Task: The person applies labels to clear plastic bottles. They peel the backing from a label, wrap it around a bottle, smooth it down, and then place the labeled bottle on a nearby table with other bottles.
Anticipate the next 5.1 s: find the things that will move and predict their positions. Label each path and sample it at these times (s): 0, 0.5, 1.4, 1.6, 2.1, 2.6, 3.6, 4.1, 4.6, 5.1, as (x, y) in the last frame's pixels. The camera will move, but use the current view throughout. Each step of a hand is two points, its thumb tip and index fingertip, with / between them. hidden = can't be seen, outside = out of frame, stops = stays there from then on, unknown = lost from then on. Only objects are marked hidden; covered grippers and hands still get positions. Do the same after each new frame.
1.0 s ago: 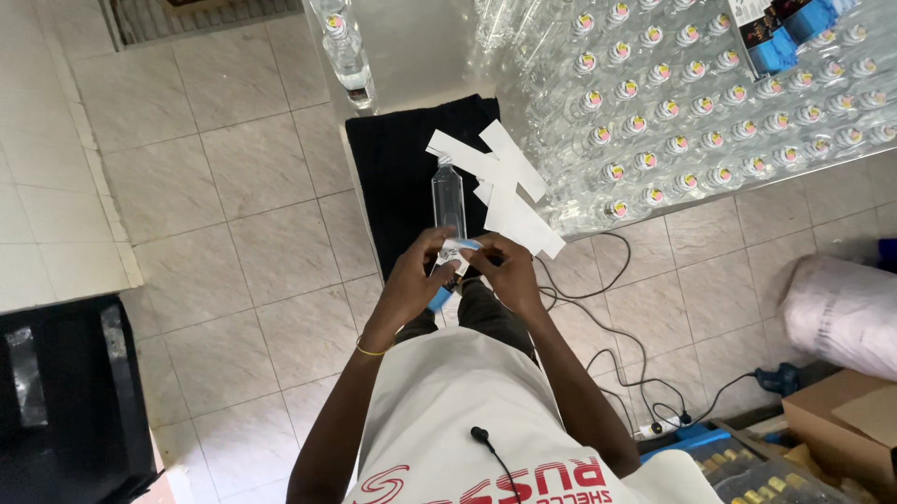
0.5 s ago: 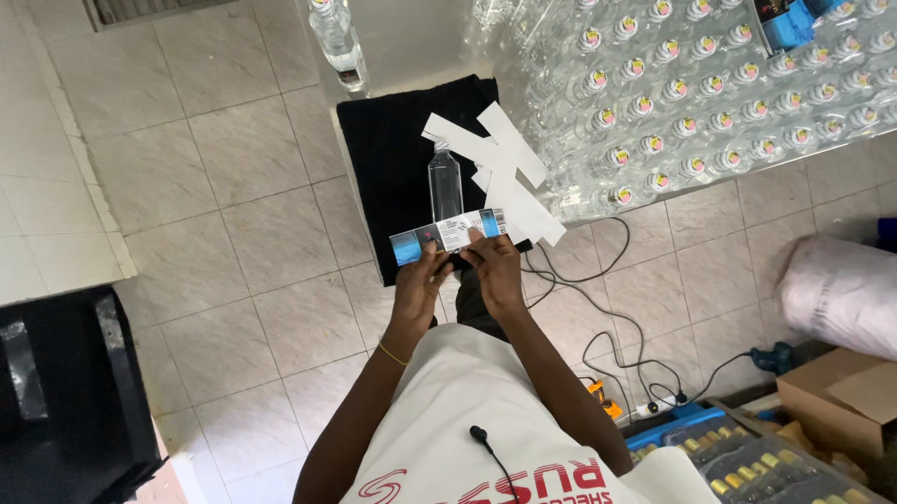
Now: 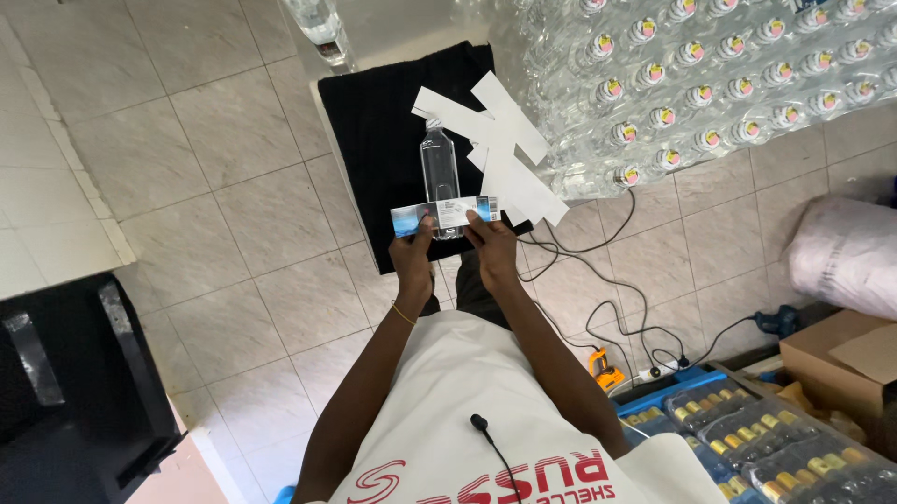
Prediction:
clear plastic bottle: (440, 179) (440, 179) (440, 179) (440, 179) (429, 170) (404, 194) (449, 203) (521, 142) (512, 188) (450, 144)
blue, black and white bottle label: (446, 214) (444, 216) (445, 215) (446, 214) (452, 219) (449, 227) (463, 262) (451, 155) (466, 198) (434, 169)
left hand: (437, 216)/(427, 214) (434, 218)/(425, 213) (435, 216)/(426, 215) (438, 215)/(426, 212) (368, 211)/(422, 204) (391, 147)/(361, 119) (478, 182)/(459, 151) (460, 224)/(452, 186) (483, 205)/(455, 157) (438, 193)/(400, 122)
right hand: (467, 208)/(473, 220) (466, 209)/(473, 222) (463, 214)/(470, 228) (462, 216)/(467, 221) (460, 231)/(471, 217) (476, 233)/(508, 183) (454, 261)/(448, 202) (530, 143)/(562, 97) (486, 190)/(519, 145) (422, 161)/(440, 104)

